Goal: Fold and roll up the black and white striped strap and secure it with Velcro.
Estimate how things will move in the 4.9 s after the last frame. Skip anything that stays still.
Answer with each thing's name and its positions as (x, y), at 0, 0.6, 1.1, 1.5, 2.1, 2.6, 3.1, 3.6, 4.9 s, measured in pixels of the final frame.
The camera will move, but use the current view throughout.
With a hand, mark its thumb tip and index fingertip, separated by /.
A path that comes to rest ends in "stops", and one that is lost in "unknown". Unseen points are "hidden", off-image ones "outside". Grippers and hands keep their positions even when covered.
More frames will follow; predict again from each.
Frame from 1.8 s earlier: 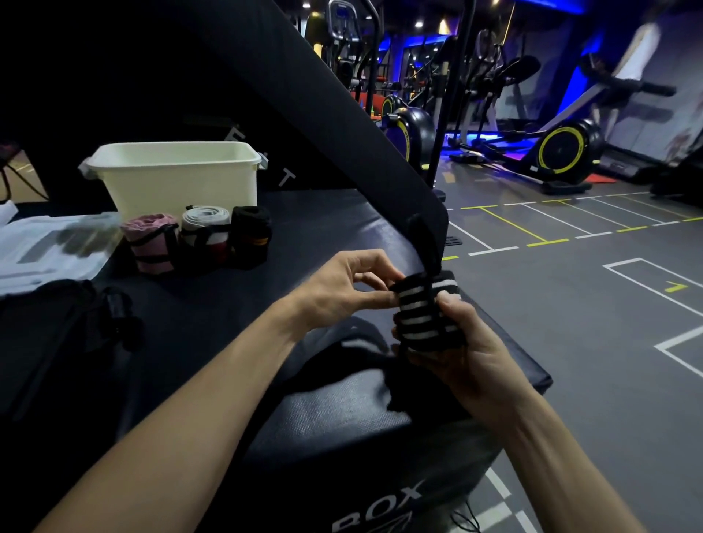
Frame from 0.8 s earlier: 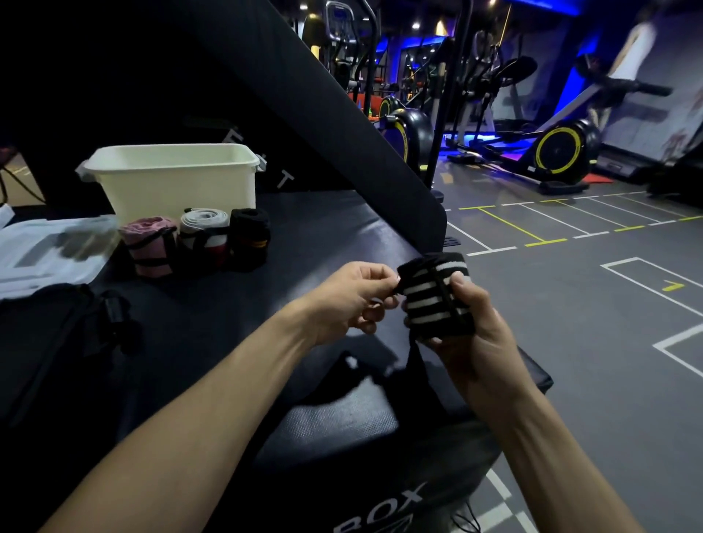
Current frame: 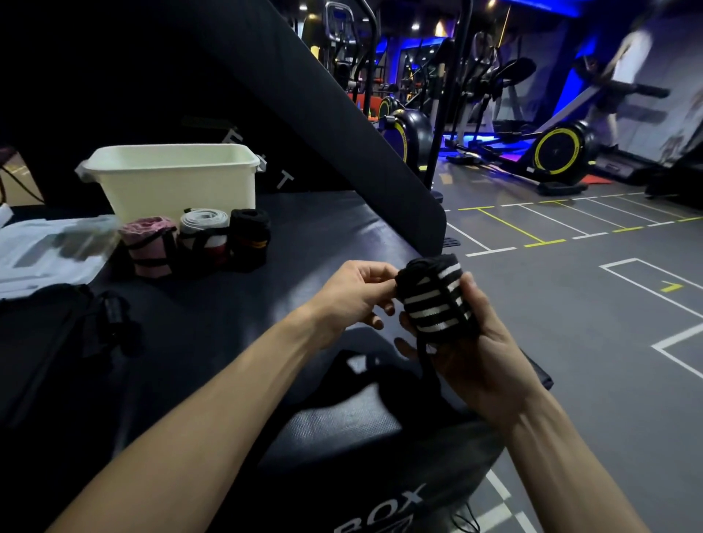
black and white striped strap: (435, 298) (437, 296) (422, 302) (417, 297) (425, 287) (419, 309) (434, 293) (429, 297) (403, 292)
left hand: (407, 281)/(410, 290) (395, 281)/(398, 301) (402, 300)/(414, 303) (397, 264)/(394, 277) (397, 265)/(406, 267) (405, 287)/(407, 296) (404, 275)/(405, 284) (403, 279)/(399, 300) (393, 308)/(406, 263)
right hand: (464, 275)/(409, 277) (462, 279)/(424, 281) (452, 281)/(401, 288) (447, 278)/(441, 284) (413, 300)/(434, 268) (419, 323)/(413, 289) (401, 319)/(436, 268) (413, 320)/(426, 284) (484, 297)/(484, 289)

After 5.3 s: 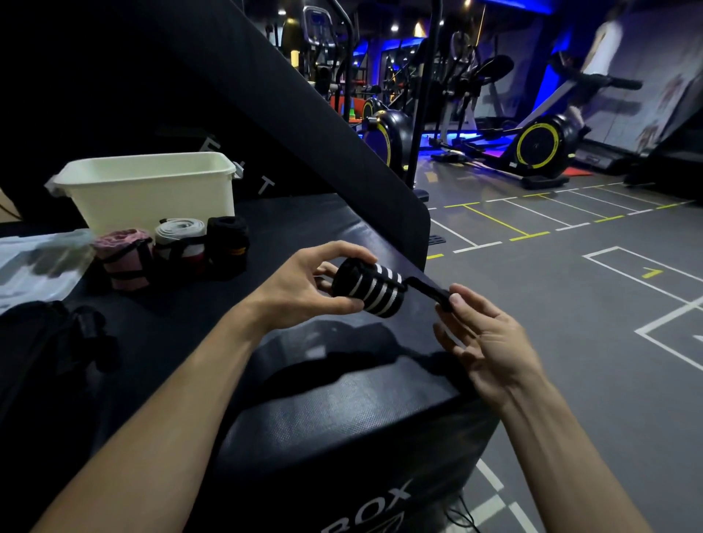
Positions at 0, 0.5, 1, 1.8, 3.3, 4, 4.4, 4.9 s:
black and white striped strap: (369, 287) (369, 304) (370, 299) (384, 263) (384, 302) (383, 302) (382, 313) (386, 317)
left hand: (360, 307)/(372, 262) (360, 327)/(380, 287) (370, 320)/(378, 283) (382, 257)/(362, 246) (386, 317)/(378, 281) (386, 326)/(381, 287) (384, 333)/(412, 296) (380, 335)/(408, 303)
right hand: (447, 300)/(446, 289) (435, 301)/(430, 288) (424, 298)/(421, 287) (412, 289)/(431, 279) (411, 299)/(419, 293) (412, 304)/(421, 317) (413, 315)/(419, 323) (421, 310)/(421, 322)

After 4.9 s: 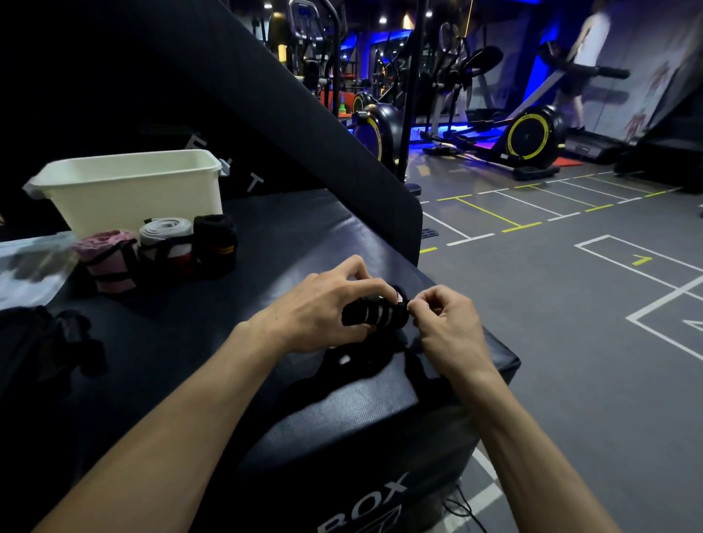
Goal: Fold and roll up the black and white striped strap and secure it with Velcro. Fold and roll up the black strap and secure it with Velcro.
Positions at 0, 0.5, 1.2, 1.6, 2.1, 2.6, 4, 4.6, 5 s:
black and white striped strap: (377, 311) (375, 311) (375, 313) (380, 298) (411, 300) (285, 358) (85, 282) (72, 287) (72, 287)
black strap: (29, 352) (29, 352) (29, 352) (29, 352) (29, 352) (29, 352) outside outside (99, 415)
left hand: (371, 330)/(398, 297) (378, 331)/(402, 293) (374, 332)/(399, 299) (377, 321)/(376, 278) (401, 296)/(398, 271) (282, 351)/(264, 309) outside outside (71, 314)/(68, 295)
right hand: (412, 304)/(412, 315) (406, 297)/(411, 308) (403, 304)/(404, 320) (401, 296)/(414, 297) (442, 304)/(445, 277) (322, 363)/(313, 331) (75, 290)/(92, 260) outside (115, 361)/(108, 355)

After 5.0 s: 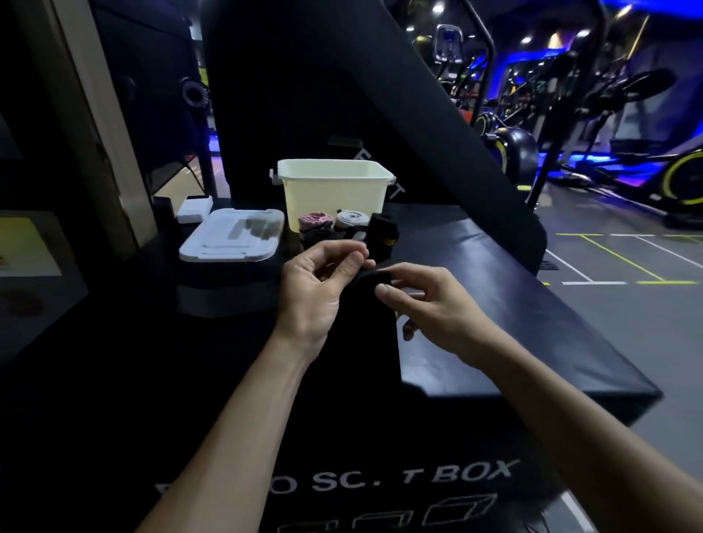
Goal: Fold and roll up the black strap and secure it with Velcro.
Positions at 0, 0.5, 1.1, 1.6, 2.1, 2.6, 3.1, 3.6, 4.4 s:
black strap: (365, 319) (429, 292) (431, 299) (405, 281) (410, 297) (428, 292) (427, 291) (434, 304) (440, 318)
black strap: (225, 299) (225, 299) (225, 299) (225, 299) (225, 299) (225, 299) (225, 299) (225, 299) (244, 299)
left hand: (363, 257)/(365, 246) (409, 333)/(405, 311) (384, 314)/(393, 278) (360, 278)/(380, 252) (355, 292)/(379, 274) (392, 327)/(415, 298) (396, 344)/(415, 311) (428, 367)/(436, 332) (229, 317)/(220, 290)
right hand: (379, 290)/(371, 286) (479, 241)/(482, 239) (483, 284)/(486, 269) (455, 319)/(427, 304) (442, 283)/(456, 289) (462, 238)/(454, 237) (429, 257)/(439, 246) (413, 287)/(424, 265) (321, 299)/(313, 269)

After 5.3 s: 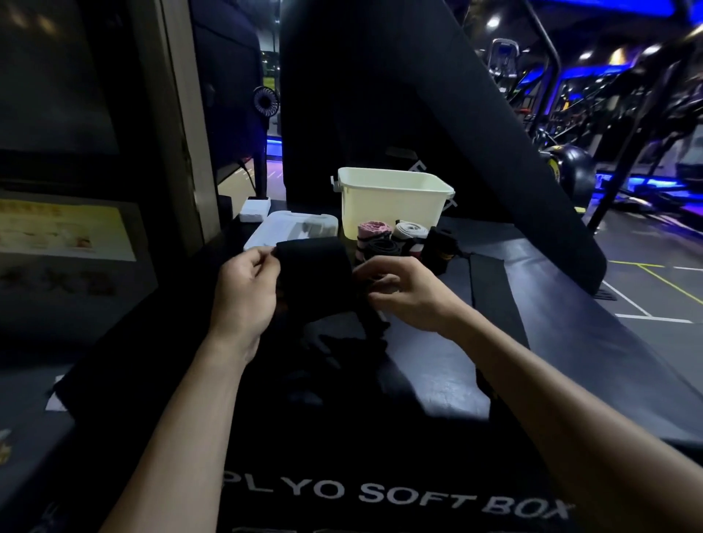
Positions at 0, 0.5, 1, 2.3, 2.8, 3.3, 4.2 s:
black strap: (315, 275) (394, 264) (474, 273) (495, 314) (501, 328) (504, 327) (527, 324)
left hand: (274, 255)/(291, 256) (369, 255)/(381, 257) (443, 331)/(442, 301) (482, 299)/(495, 303) (493, 328)/(488, 319) (498, 342)/(496, 336) (516, 391)/(528, 382)
right hand: (367, 297)/(354, 281) (427, 247)/(422, 213) (527, 196)/(517, 199) (511, 251)/(514, 262) (503, 266)/(502, 255) (482, 276)/(492, 269) (528, 424)/(540, 417)

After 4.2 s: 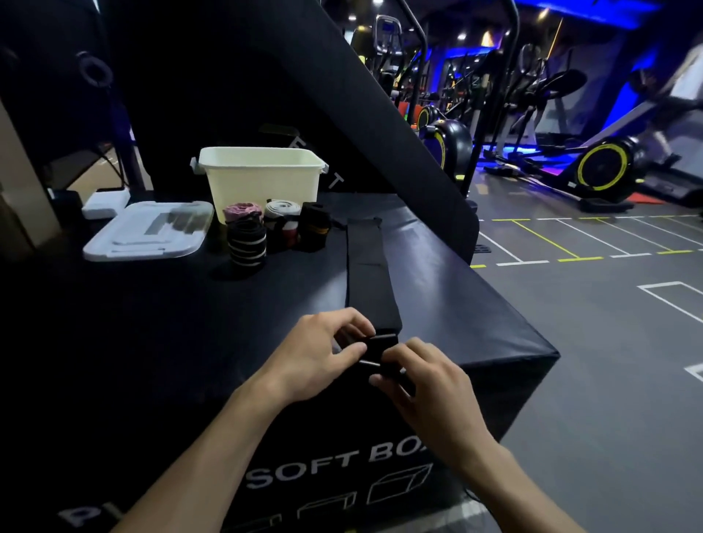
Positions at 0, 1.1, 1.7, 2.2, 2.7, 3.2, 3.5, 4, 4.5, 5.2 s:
black strap: (370, 284) (370, 284) (368, 285) (371, 290) (373, 293) (381, 289) (378, 292) (380, 293) (392, 287) (391, 288)
left hand: (364, 347)/(373, 337) (363, 336)/(385, 328) (373, 348)/(387, 335) (369, 368)/(379, 358) (373, 378)/(376, 369) (377, 307)/(382, 304) (367, 270)/(356, 278) (366, 276)/(352, 272) (373, 262)/(370, 250) (391, 357)/(392, 347)
right hand: (373, 375)/(386, 365) (389, 350)/(400, 331) (386, 355)/(391, 342) (383, 375)/(382, 364) (379, 390)/(384, 378) (382, 390)/(387, 378) (381, 382)/(376, 360) (395, 383)/(391, 374) (402, 357)/(401, 350) (400, 363)/(402, 355)

